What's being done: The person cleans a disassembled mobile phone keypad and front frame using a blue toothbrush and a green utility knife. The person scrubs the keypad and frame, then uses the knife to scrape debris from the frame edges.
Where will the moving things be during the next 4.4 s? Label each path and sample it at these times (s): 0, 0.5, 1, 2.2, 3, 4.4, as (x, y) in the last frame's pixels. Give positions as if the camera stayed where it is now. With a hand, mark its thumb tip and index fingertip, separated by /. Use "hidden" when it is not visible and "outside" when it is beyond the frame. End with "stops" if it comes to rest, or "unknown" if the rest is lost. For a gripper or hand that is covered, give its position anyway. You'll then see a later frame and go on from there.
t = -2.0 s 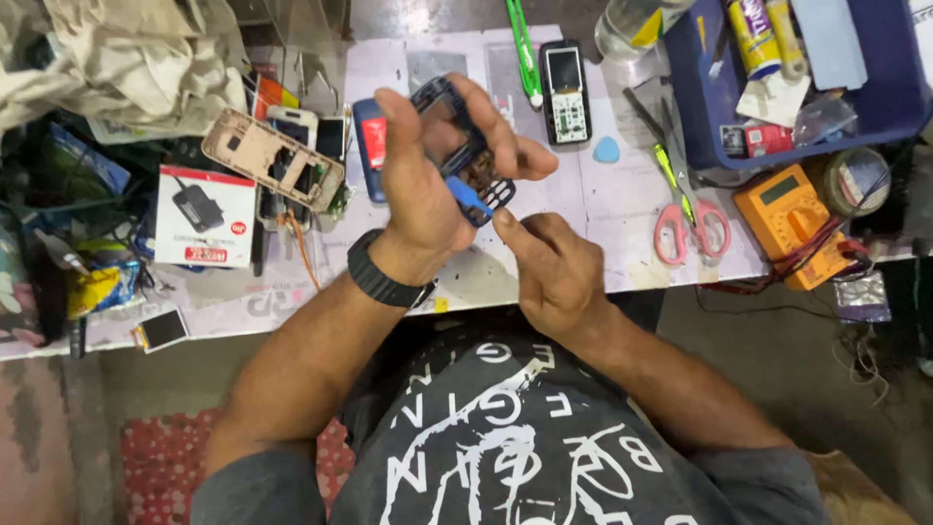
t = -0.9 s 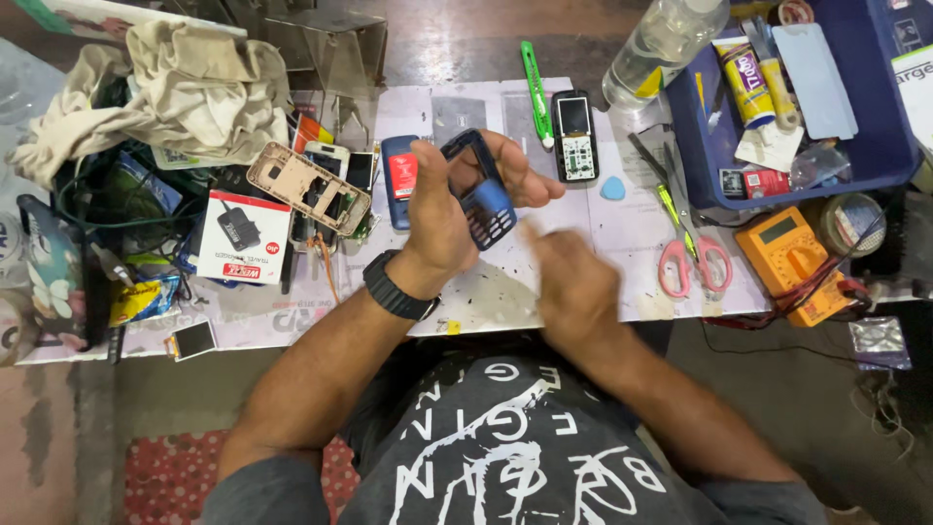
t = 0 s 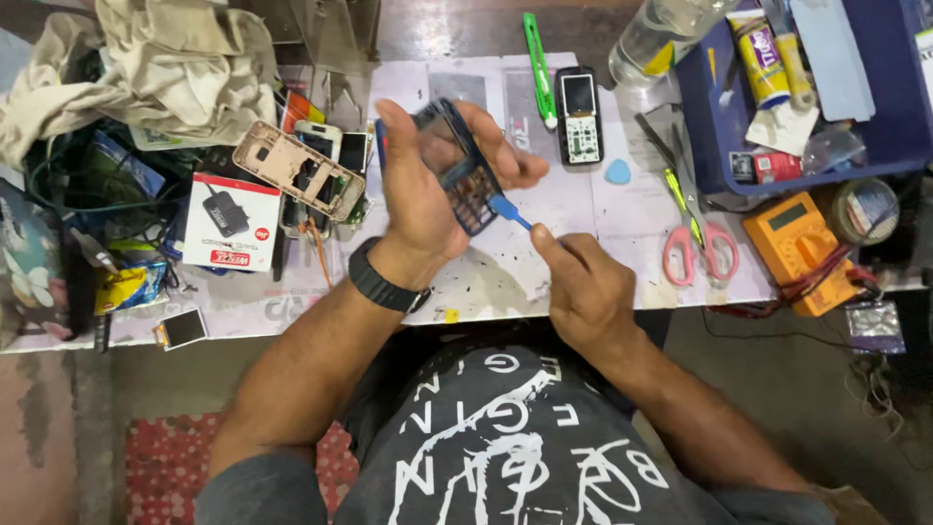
dark blue phone front frame: (458, 166) (460, 171) (471, 207) (485, 230) (493, 235) (484, 241)
blue toothbrush: (531, 227) (495, 225) (591, 226) (581, 209) (575, 209) (583, 219)
left hand: (374, 107)/(489, 134) (373, 116)/(497, 139) (415, 124)/(513, 160) (464, 138)/(556, 186) (473, 141)/(563, 184) (466, 158)/(554, 188)
right hand: (558, 250)/(529, 213) (541, 267)/(511, 232) (612, 246)/(579, 223) (605, 231)/(572, 204) (599, 227)/(564, 203) (605, 245)/(571, 218)

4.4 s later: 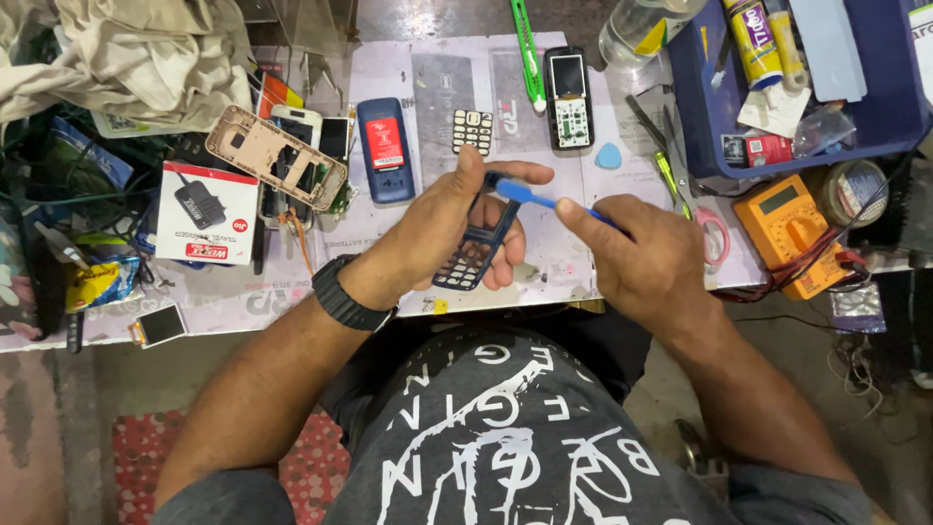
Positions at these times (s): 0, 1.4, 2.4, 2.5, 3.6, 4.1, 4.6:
blue toothbrush: (579, 210) (531, 224) (573, 203) (598, 218) (584, 223) (616, 223) (579, 211)
left hand: (460, 148)/(549, 179) (449, 138)/(551, 198) (461, 137)/(555, 186) (465, 138)/(556, 186) (472, 146)/(555, 195) (449, 146)/(546, 188) (457, 142)/(547, 187)
right hand: (601, 236)/(567, 209) (575, 250)/(536, 220) (594, 231)/(566, 203) (603, 232)/(568, 202) (593, 237)/(559, 206) (632, 244)/(615, 219) (596, 230)/(568, 208)

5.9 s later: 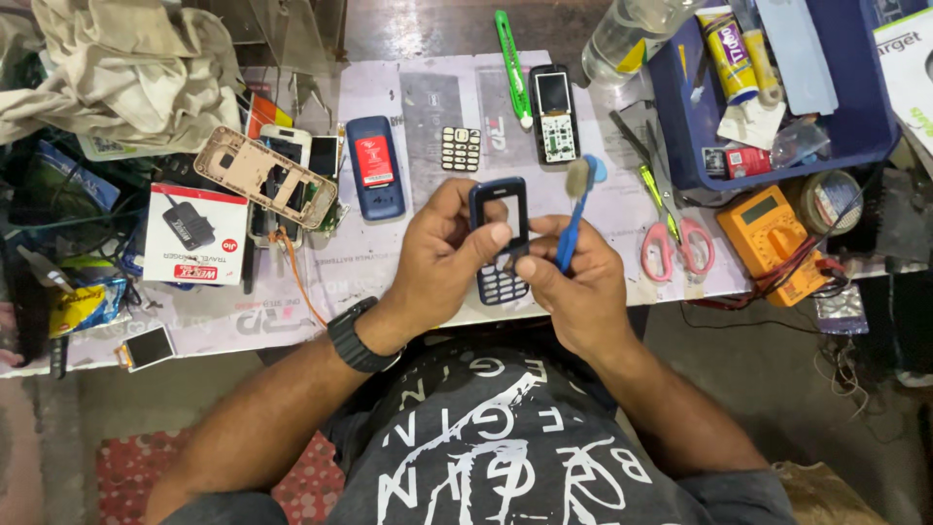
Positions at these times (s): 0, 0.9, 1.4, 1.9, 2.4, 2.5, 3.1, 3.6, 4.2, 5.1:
dark blue phone front frame: (500, 241) (514, 266) (500, 266) (487, 254) (388, 208) (406, 218) (440, 249) (434, 254) (441, 256) (444, 245)
blue toothbrush: (571, 230) (597, 274) (578, 264) (570, 253) (541, 251) (524, 249) stops
green utility knife: (513, 69) (513, 69) (513, 69) (513, 69) (513, 69) (513, 69) (503, 13) (513, 86) (563, 231) (541, 249)
left hand: (503, 228)/(493, 217) (499, 259)/(491, 229) (486, 267)/(472, 241) (467, 241)/(466, 209) (369, 170)/(390, 154) (398, 182)/(409, 165) (437, 228)/(457, 198) (431, 232)/(451, 203) (447, 239)/(462, 220) (444, 236)/(445, 245)
right hand: (530, 263)/(537, 225) (547, 295)/(561, 261) (536, 286)/(547, 255) (524, 277)/(534, 244) (544, 263)/(555, 239) (544, 224)/(556, 200) (509, 43)/(507, 24) (512, 90)/(498, 59) (585, 253)/(567, 225) (546, 263)/(566, 245)

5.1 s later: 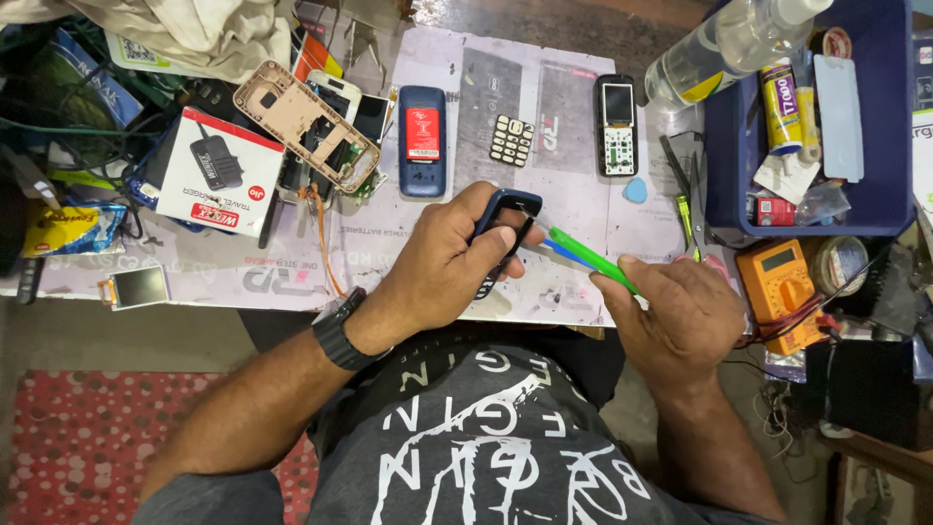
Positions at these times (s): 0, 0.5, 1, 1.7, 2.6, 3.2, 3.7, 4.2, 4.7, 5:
dark blue phone front frame: (504, 238) (508, 238) (510, 240) (512, 240) (555, 243) (553, 257) (549, 256) (547, 254) (543, 254) (519, 256)
green utility knife: (595, 261) (595, 260) (596, 260) (598, 261) (645, 213) (656, 218) (650, 216) (645, 217) (638, 222) (668, 237)
left hand: (508, 229)/(505, 238) (511, 231)/(510, 235) (514, 233)/(510, 238) (512, 232)/(514, 234) (567, 269)/(556, 205) (564, 290)/(548, 224) (560, 289)/(546, 224) (557, 288)/(544, 225) (546, 286)/(539, 224) (494, 219)/(542, 224)
right hand: (594, 275)/(626, 262) (596, 275)/(630, 264) (595, 277)/(628, 264) (597, 278)/(630, 264) (575, 257)/(598, 234) (586, 263)/(599, 244) (582, 262)/(590, 247) (577, 262)/(589, 247) (570, 264)/(583, 243) (668, 253)/(619, 245)

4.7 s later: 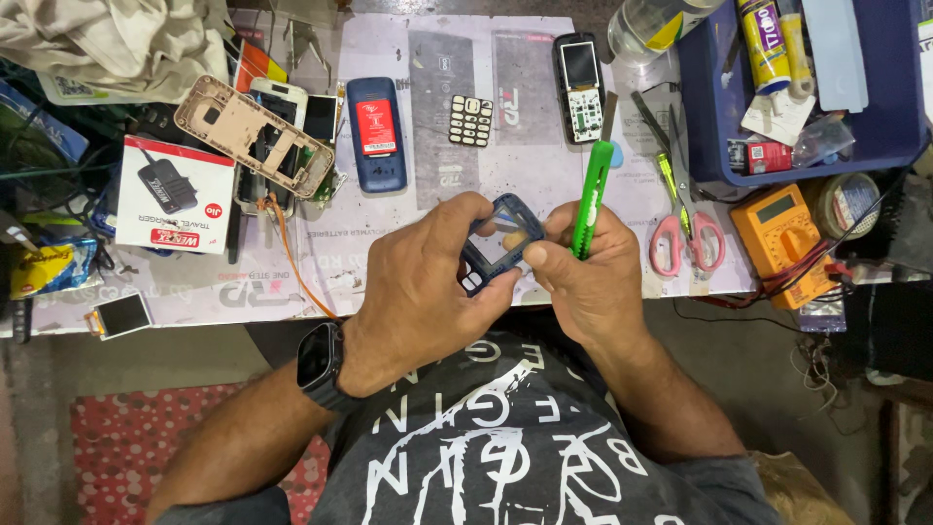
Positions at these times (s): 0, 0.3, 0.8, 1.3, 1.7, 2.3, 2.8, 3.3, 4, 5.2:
dark blue phone front frame: (491, 245) (454, 250) (457, 261) (414, 216) (420, 94) (479, 134) (434, 193) (520, 227) (638, 236) (638, 236)
blue toothbrush: (537, 232) (537, 232) (537, 232) (537, 232) (537, 232) (614, 195) (597, 185) (502, 99) (602, 139) (623, 169)
green utility knife: (592, 197) (619, 210) (614, 218) (578, 220) (639, 129) (634, 146) stops
phone keypad with white keys: (469, 121) (469, 121) (469, 121) (469, 121) (469, 121) (469, 121) (469, 121) (476, 123) (540, 130) (531, 160)
left hand: (508, 275)/(485, 214) (433, 216)/(492, 212) (423, 237)/(501, 228) (378, 189)/(448, 180) (382, 52)/(436, 44) (475, 151)/(526, 48) (456, 179)/(477, 163) (530, 247)/(500, 196) (542, 148)/(533, 91) (530, 178)/(532, 140)
right hand: (537, 248)/(550, 225) (633, 225)/(582, 222) (639, 226)/(574, 233) (597, 261)/(586, 218) (650, 167)/(653, 133) (618, 215)/(624, 173) (595, 207)/(599, 164) (487, 132)/(495, 98) (559, 154)/(583, 141) (568, 192)/(585, 152)

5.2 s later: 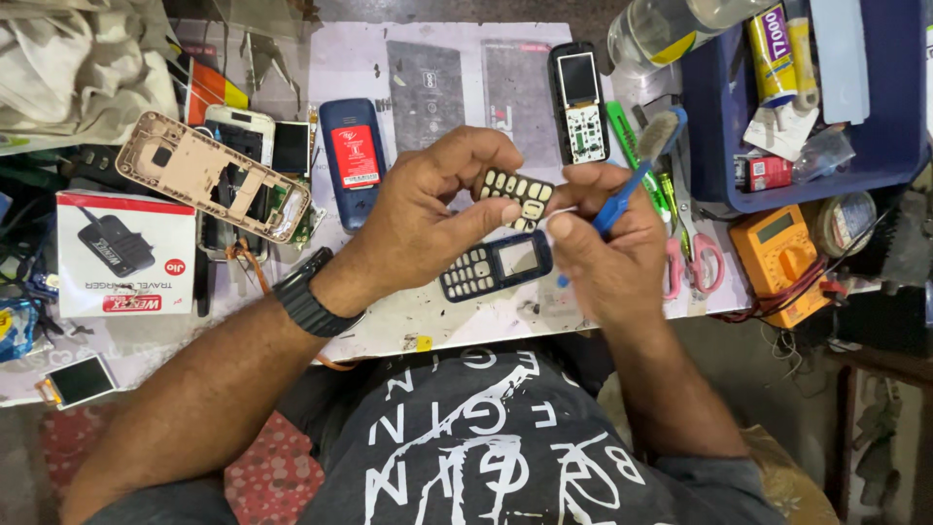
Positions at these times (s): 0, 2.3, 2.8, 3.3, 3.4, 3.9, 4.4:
blue toothbrush: (620, 200) (670, 245) (670, 245) (670, 245) (670, 245) (653, 248) (599, 275)
phone keypad with white keys: (516, 198) hidden hidden (471, 163) (492, 179) (483, 239) (484, 263)
right hand: (558, 223)/(576, 174) (540, 299)/(537, 298) (528, 390)/(514, 372) (656, 226)/(671, 206) (686, 236)/(701, 222) (659, 272)/(669, 252) (612, 295)/(597, 262)

